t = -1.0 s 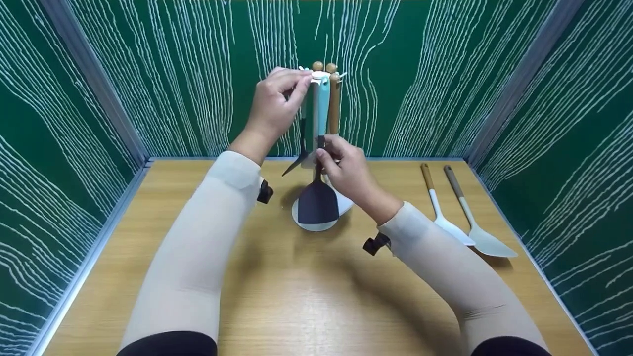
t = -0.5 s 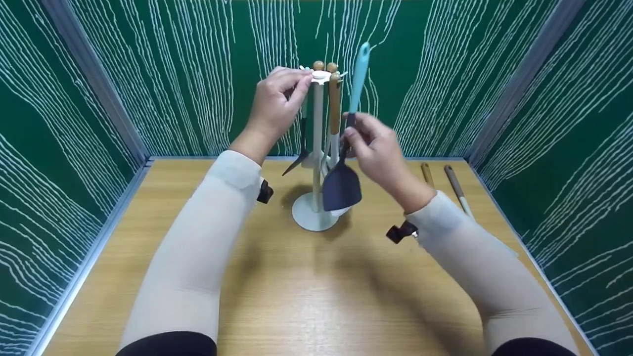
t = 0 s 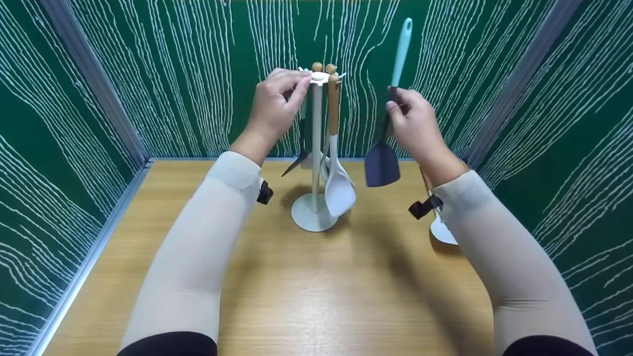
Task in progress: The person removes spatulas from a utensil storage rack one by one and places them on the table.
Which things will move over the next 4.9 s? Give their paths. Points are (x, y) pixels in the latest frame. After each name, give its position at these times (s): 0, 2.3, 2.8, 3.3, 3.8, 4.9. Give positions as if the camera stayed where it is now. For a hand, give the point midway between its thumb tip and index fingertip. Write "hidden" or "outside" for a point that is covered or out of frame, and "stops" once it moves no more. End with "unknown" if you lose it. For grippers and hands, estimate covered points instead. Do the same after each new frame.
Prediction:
black spatula with teal handle: hidden (398, 182) (399, 190) (400, 202) (402, 220) (402, 220)
right hand: (398, 96) (414, 197) unknown

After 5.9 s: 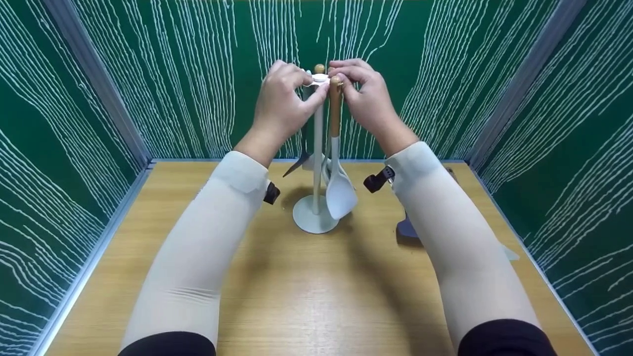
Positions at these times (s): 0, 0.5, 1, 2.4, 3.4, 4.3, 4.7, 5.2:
white spatula with wooden handle: (335, 155) (328, 158) (321, 161) (323, 163) (320, 165) stops
gray spatula with teal handle: hidden hidden hidden (339, 152) (324, 135) stops
right hand: (342, 74) (340, 77) (339, 80) (342, 82) (356, 93) (327, 141) stops

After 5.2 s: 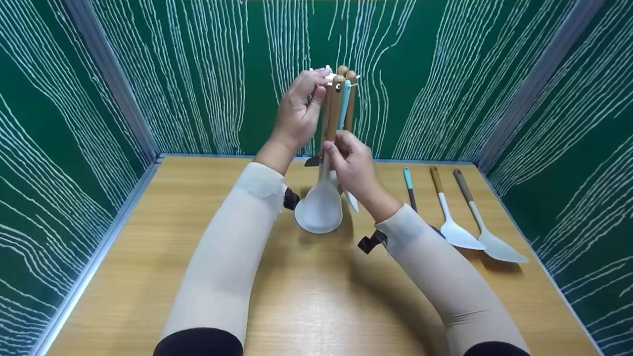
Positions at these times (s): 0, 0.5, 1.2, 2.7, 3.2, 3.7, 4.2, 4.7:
white spatula with wooden handle: (326, 163) (331, 164) (388, 126) (378, 192) (371, 200) (372, 205) stops
right hand: (337, 140) (341, 144) (401, 95) (388, 171) (383, 180) (385, 194) (388, 182) (385, 94)

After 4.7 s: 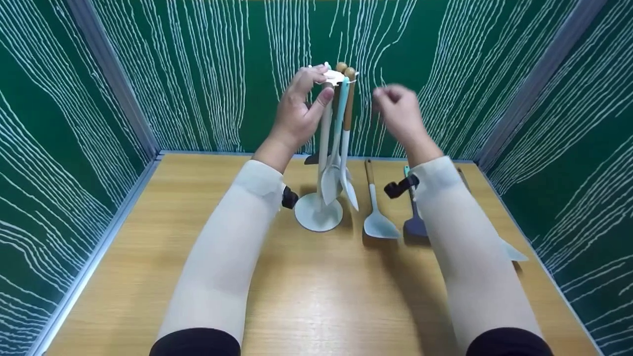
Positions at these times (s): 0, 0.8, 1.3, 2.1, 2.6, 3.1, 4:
left hand: (345, 83) (345, 81) (347, 80) (336, 77) (334, 77) (334, 77) (328, 85)
right hand: (386, 92) (355, 65) (355, 67) (354, 74) (353, 75) (349, 45) (336, 64)

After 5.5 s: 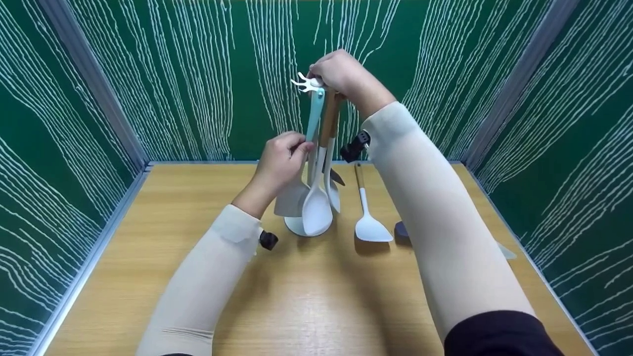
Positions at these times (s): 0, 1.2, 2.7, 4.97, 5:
gray spatula with teal handle: (304, 160) (296, 166) (187, 185) (174, 211) (174, 211)
left hand: (325, 144) (321, 150) (207, 170) (184, 224) (184, 224)

